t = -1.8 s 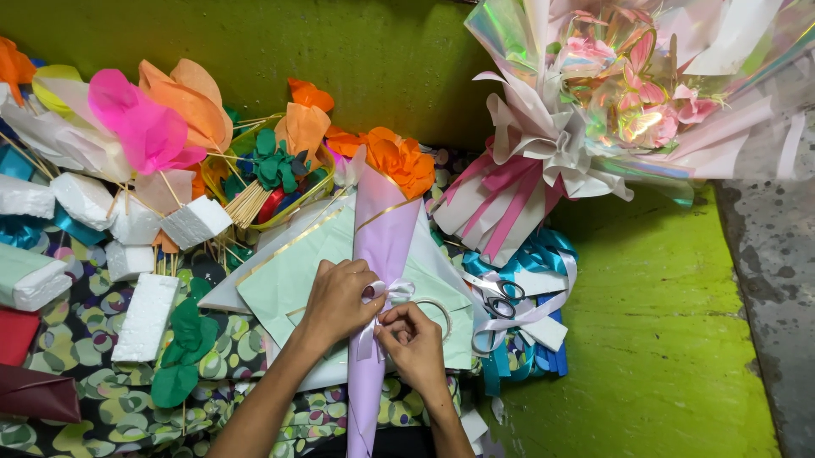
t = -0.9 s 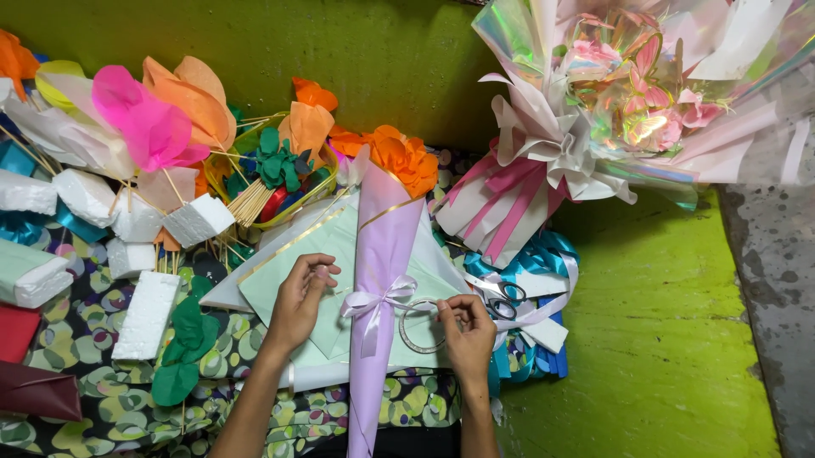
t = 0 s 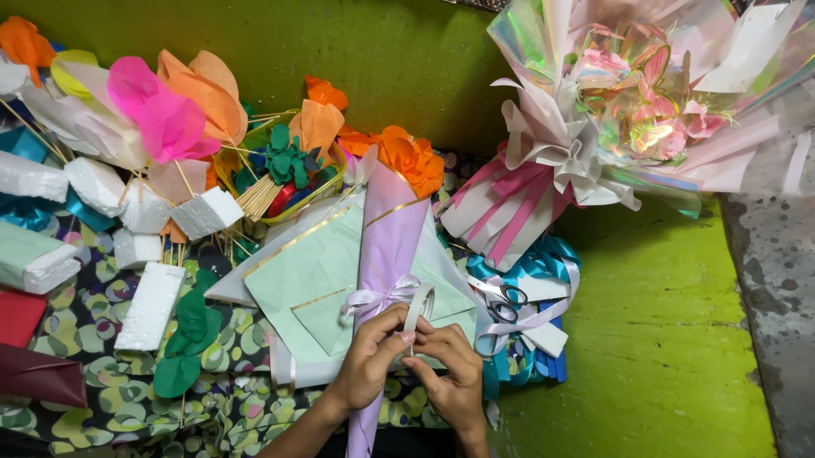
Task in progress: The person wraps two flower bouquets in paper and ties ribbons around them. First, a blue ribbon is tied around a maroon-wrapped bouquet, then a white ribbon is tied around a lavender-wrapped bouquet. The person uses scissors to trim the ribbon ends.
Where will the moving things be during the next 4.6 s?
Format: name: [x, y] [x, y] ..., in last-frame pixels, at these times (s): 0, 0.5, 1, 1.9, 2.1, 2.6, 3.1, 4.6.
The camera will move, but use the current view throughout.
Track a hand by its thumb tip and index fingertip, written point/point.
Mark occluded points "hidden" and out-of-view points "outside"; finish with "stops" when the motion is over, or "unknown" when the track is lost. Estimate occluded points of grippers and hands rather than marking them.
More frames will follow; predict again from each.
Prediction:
roll of white tape: [419, 313] [405, 331] [397, 327] [399, 334] [399, 332] [393, 326] [396, 330] [400, 325]
left hand: [411, 333]/[427, 335] [377, 353]/[389, 367] [372, 334]/[373, 360] [379, 338]/[364, 357] [373, 341]/[368, 363] [373, 329]/[368, 352] [368, 339]/[363, 362] [374, 331]/[363, 355]
right hand: [405, 359]/[411, 347] [443, 305]/[423, 325] [438, 306]/[402, 308] [430, 299]/[419, 300] [427, 299]/[439, 296] [414, 305]/[424, 293] [421, 298]/[425, 297] [426, 290]/[424, 300]

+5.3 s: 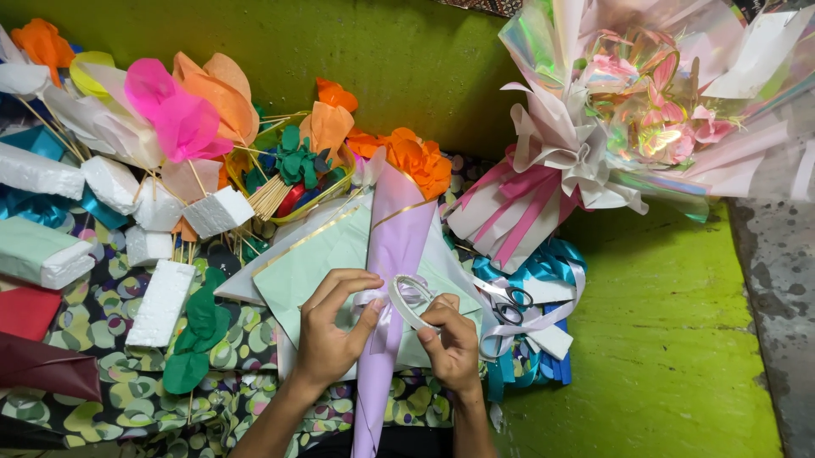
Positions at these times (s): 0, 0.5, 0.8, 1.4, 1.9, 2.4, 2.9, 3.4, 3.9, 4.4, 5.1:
roll of white tape: [414, 303] [414, 305] [410, 310] [423, 307] [413, 314] [413, 303] [415, 302] [432, 295] [443, 291] stops
left hand: [382, 300]/[383, 283] [383, 300]/[387, 289] [381, 297]/[380, 298] [412, 307]/[408, 308] [421, 305]/[415, 302] [400, 278]/[408, 281] [397, 266]/[415, 274] [417, 266]/[416, 269] [426, 290]/[420, 287] [397, 309]/[387, 280] [385, 294]/[388, 283]
right hand: [421, 329]/[418, 331] [404, 338]/[410, 335] [401, 341]/[407, 338] [420, 319]/[417, 314] [481, 309]/[481, 298] [533, 315]/[536, 305] [498, 348]/[518, 313] [509, 335]/[517, 319] [448, 316]/[455, 295] [407, 297]/[404, 288] [390, 303]/[392, 289]

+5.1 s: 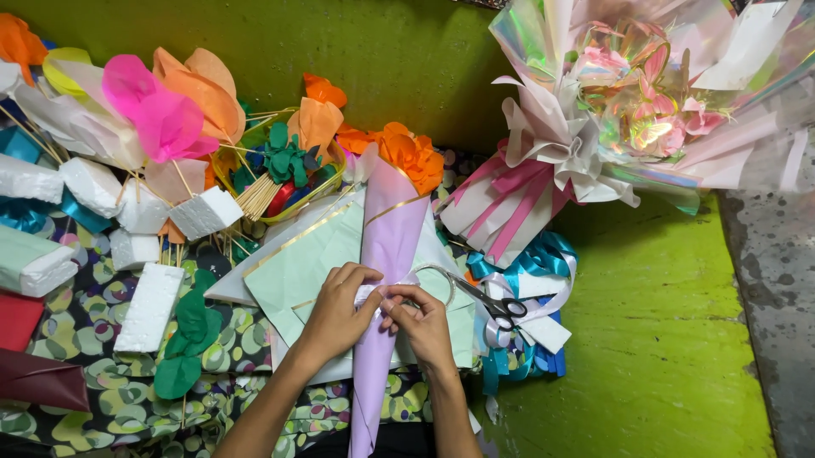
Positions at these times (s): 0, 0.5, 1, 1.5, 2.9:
right hand: [384, 302]/[386, 288] [392, 302]/[406, 283] [389, 298]/[403, 298] [387, 302]/[401, 304] [390, 296]/[397, 312]

